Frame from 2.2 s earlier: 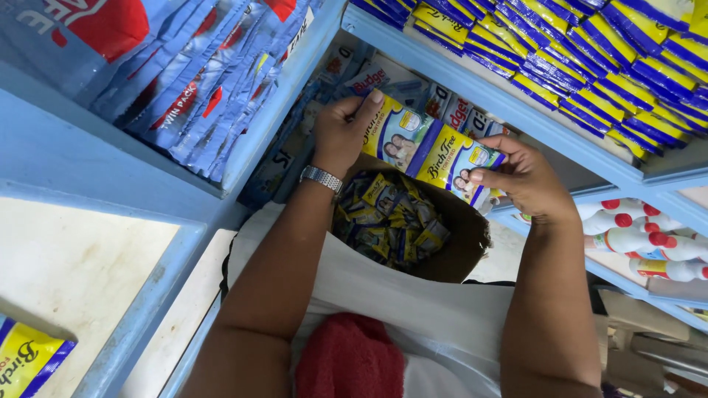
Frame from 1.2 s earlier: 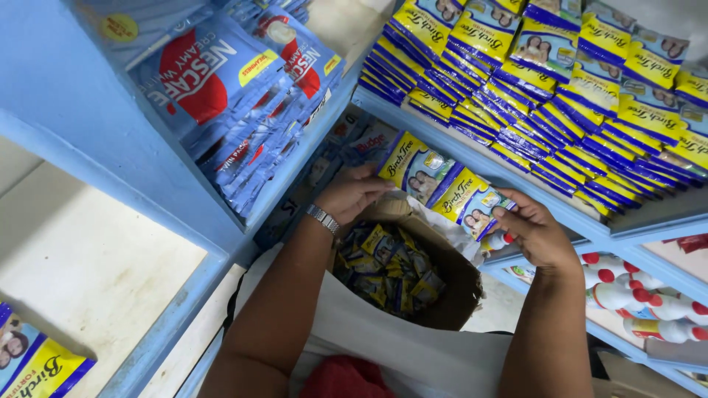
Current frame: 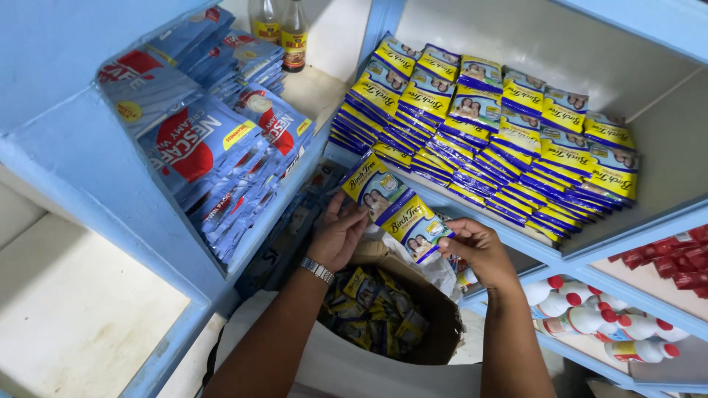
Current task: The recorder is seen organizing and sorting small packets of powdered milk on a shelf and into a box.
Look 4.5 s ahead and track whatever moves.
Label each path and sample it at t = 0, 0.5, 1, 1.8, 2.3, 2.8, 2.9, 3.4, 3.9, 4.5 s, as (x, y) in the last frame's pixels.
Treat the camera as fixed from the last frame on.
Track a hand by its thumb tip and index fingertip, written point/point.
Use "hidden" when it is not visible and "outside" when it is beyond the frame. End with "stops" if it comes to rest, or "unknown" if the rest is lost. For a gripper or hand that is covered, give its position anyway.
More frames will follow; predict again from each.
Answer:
yellow Birch Tree twin milk sachet: (395, 207) (420, 169) (442, 141) (433, 121) (439, 105) (441, 98) (439, 98) (437, 99) hidden hidden
left hand: (360, 209)/(350, 187) (390, 160)/(381, 140) (418, 141)/(411, 113) (424, 141)/(401, 115) (431, 143)/(427, 125) (426, 143)/(419, 130) (430, 145)/(423, 125) (429, 139)/(421, 109) (423, 135)/(413, 108) (430, 130)/(417, 106)
right hand: (444, 242)/(443, 228) (456, 228)/(452, 213) (458, 211)/(458, 194) (462, 166)/(469, 151) (461, 161)/(469, 147) (451, 153)/(462, 129) (445, 152)/(458, 127) (436, 151)/(458, 117) (435, 151)/(458, 114) (439, 136)/(464, 105)

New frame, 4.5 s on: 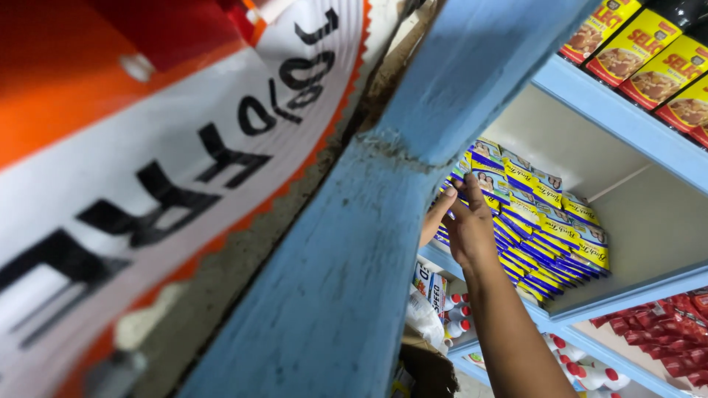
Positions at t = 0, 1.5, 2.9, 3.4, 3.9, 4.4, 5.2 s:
left hand: (451, 192)/(438, 167) (414, 242)/(418, 234) (361, 348)/(350, 346) (377, 348)/(369, 339) (375, 347)/(371, 334) (378, 343)/(374, 328) (385, 334)/(396, 309)
right hand: (449, 197)/(467, 174) (392, 301)/(383, 285) (354, 365)/(345, 354) (351, 358)/(345, 347) (331, 383)/(331, 366) (344, 355)/(340, 342) (415, 319)/(397, 291)

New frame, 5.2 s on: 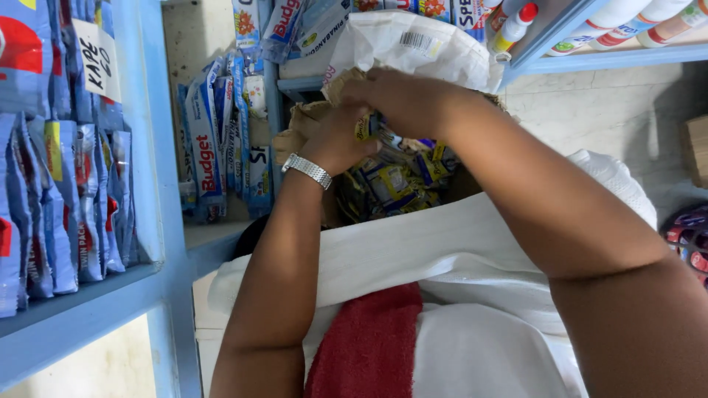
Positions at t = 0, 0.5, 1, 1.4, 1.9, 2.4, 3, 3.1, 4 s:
yellow Birch Tree twin milk sachet: (374, 127) (375, 102) (381, 88) (368, 77) (370, 79) (378, 54) (392, 23) (394, 21) (389, 6)
left hand: (377, 148)/(376, 108) (372, 104)/(363, 98) (379, 106)/(373, 92) (369, 97)/(366, 81) (367, 95)/(365, 76) (384, 119)/(375, 88) (380, 111)/(372, 83) (385, 114)/(376, 84) (362, 111)/(365, 96)
right hand: (392, 114)/(346, 100) (398, 94)/(381, 59) (396, 75)/(381, 39) (387, 67)/(400, 53) (388, 80)/(390, 52) (401, 37)/(399, 13) outside outside outside

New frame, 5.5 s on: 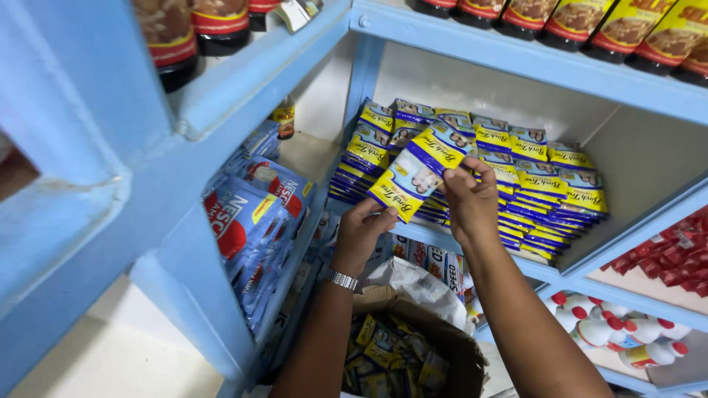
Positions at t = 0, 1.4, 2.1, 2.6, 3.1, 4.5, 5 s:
yellow Birch Tree twin milk sachet: (424, 160) (360, 130) (350, 121) (350, 121) (350, 121) (350, 121) hidden
left hand: (393, 210)/(395, 202) (358, 176)/(343, 154) (382, 181)/(359, 150) (379, 179)/(365, 148) (382, 181)/(365, 151) (374, 189)/(359, 159) (400, 250)/(410, 248)
right hand: (452, 175)/(469, 162) (375, 177)/(373, 158) (383, 161)/(379, 146) (377, 159)/(374, 144) (377, 152)/(371, 138) (384, 188)/(372, 158) (422, 304)/(414, 287)

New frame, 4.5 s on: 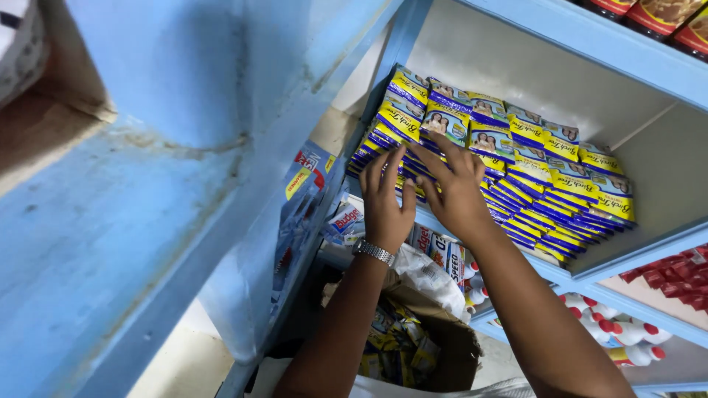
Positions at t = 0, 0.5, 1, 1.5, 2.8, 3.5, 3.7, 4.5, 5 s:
yellow Birch Tree twin milk sachet: hidden hidden hidden (387, 317) (393, 325) (403, 336) (406, 332) (430, 298) (432, 289)
left hand: (408, 181)/(400, 147) (418, 248)/(430, 248) (397, 310)/(400, 314) (373, 343)/(368, 336) (386, 349)/(374, 346) (385, 343)/(385, 337) (398, 325)/(396, 317) (427, 287)/(422, 283) (428, 272)/(426, 267)
right hand: (420, 183)/(415, 148) (433, 306)/(427, 287) (395, 351)/(386, 340) (400, 347)/(390, 331) (408, 351)/(401, 328) (414, 345)/(411, 328) (413, 345)/(417, 328) (446, 288)/(446, 287) (448, 287)/(448, 276)

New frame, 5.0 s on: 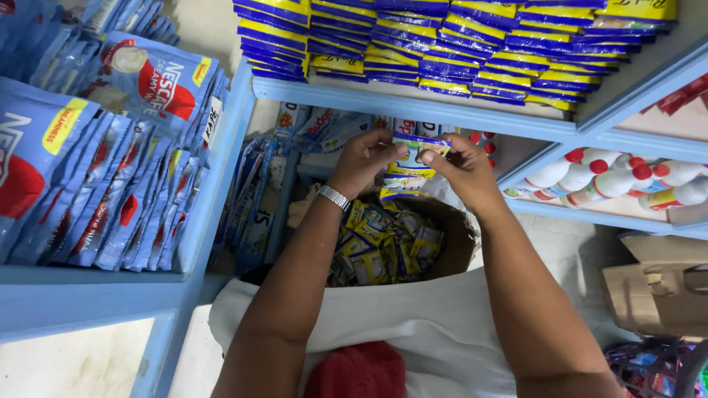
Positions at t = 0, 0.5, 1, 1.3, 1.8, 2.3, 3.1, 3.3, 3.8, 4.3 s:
yellow Birch Tree twin milk sachet: (410, 166) (414, 167) (404, 143) (395, 135) (382, 122) (365, 119) (394, 82) (407, 56) outside outside
left hand: (401, 149)/(401, 143) (406, 157)/(407, 139) (398, 138)/(399, 122) (384, 123)/(385, 110) (362, 108)/(363, 98) (343, 104)/(344, 90) (368, 94)/(348, 55) (379, 71)/(358, 40) outside outside
right hand: (425, 159)/(425, 146) (429, 153)/(427, 145) (413, 170)/(411, 154) (408, 170)/(407, 164) (399, 178)/(402, 151) (407, 167)/(402, 165) (431, 147)/(431, 121) (451, 125)/(462, 101) (511, 72)/(526, 53) (575, 54)/(588, 50)

